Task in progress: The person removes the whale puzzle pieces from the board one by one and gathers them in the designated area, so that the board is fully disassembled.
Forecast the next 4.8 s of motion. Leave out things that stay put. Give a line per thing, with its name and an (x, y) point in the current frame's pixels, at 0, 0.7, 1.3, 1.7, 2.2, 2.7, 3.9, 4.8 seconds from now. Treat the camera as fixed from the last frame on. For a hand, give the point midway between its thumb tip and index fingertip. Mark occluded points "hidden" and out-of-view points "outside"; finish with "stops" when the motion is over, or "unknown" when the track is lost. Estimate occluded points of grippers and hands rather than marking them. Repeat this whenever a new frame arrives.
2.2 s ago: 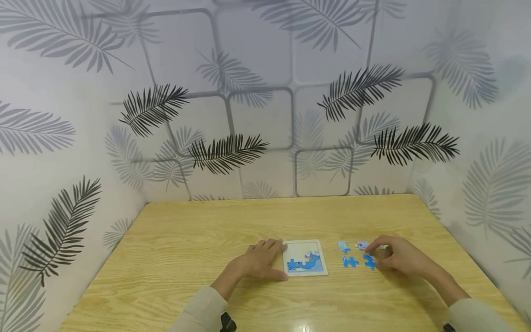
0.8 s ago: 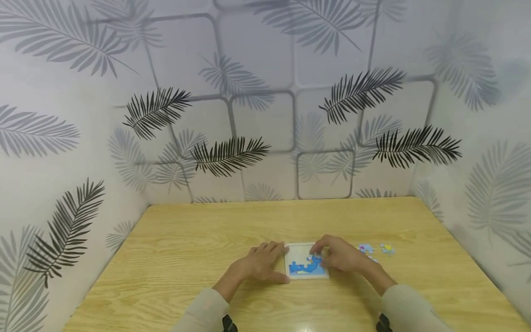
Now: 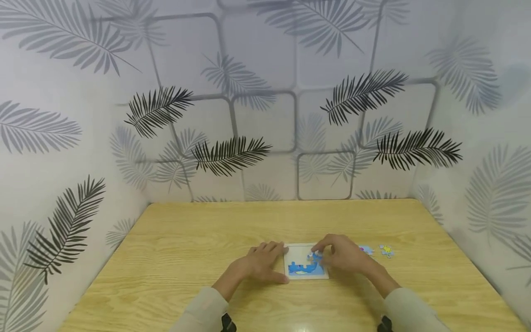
blue and white whale-tail puzzle edge piece: (316, 257) (340, 252) (371, 256) (384, 259) (395, 266) (393, 267) hidden (394, 267)
right hand: (314, 249) (337, 246) (364, 247) (376, 251) (387, 256) (385, 258) (337, 242) (299, 258)

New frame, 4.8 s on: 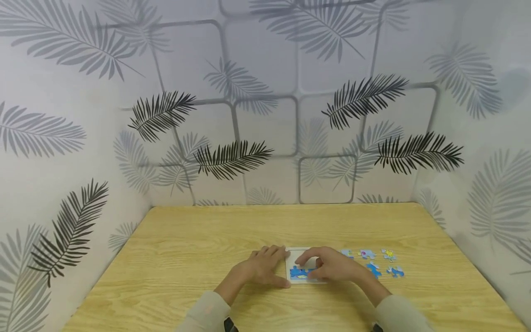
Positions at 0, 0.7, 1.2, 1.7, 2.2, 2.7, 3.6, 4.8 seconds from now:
bright blue puzzle corner piece: (295, 273) (296, 271) (296, 272) (297, 273) (304, 266) (335, 265) (357, 280) (357, 287)
right hand: (300, 261) (294, 265) (294, 266) (295, 265) (302, 260) (330, 259) (353, 273) (352, 274)

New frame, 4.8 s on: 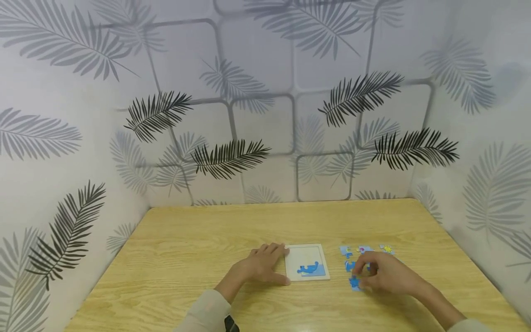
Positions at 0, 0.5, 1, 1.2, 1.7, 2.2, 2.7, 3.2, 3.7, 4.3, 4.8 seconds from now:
blue whale-belly puzzle edge piece: (307, 270) (307, 270) (307, 270) (307, 270) (306, 270) (307, 270) (310, 267) (342, 265) (369, 269) (379, 281) (379, 282)
right hand: (350, 270) (330, 256) (313, 258) (307, 260) (303, 263) (303, 264) (307, 260) (335, 260) (358, 265) (372, 273) (372, 274)

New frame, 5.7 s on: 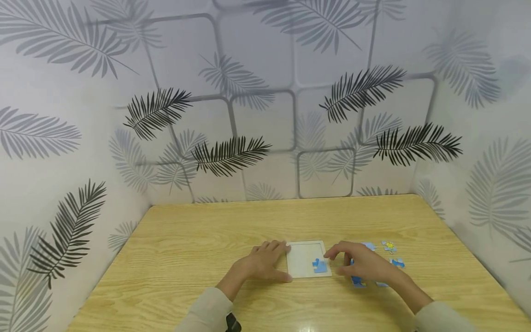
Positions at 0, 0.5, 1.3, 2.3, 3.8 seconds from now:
pale blue puzzle corner piece: (320, 267) (319, 266) (319, 267) (351, 263) (405, 279)
right hand: (327, 256) (316, 258) (314, 260) (343, 255) (394, 270)

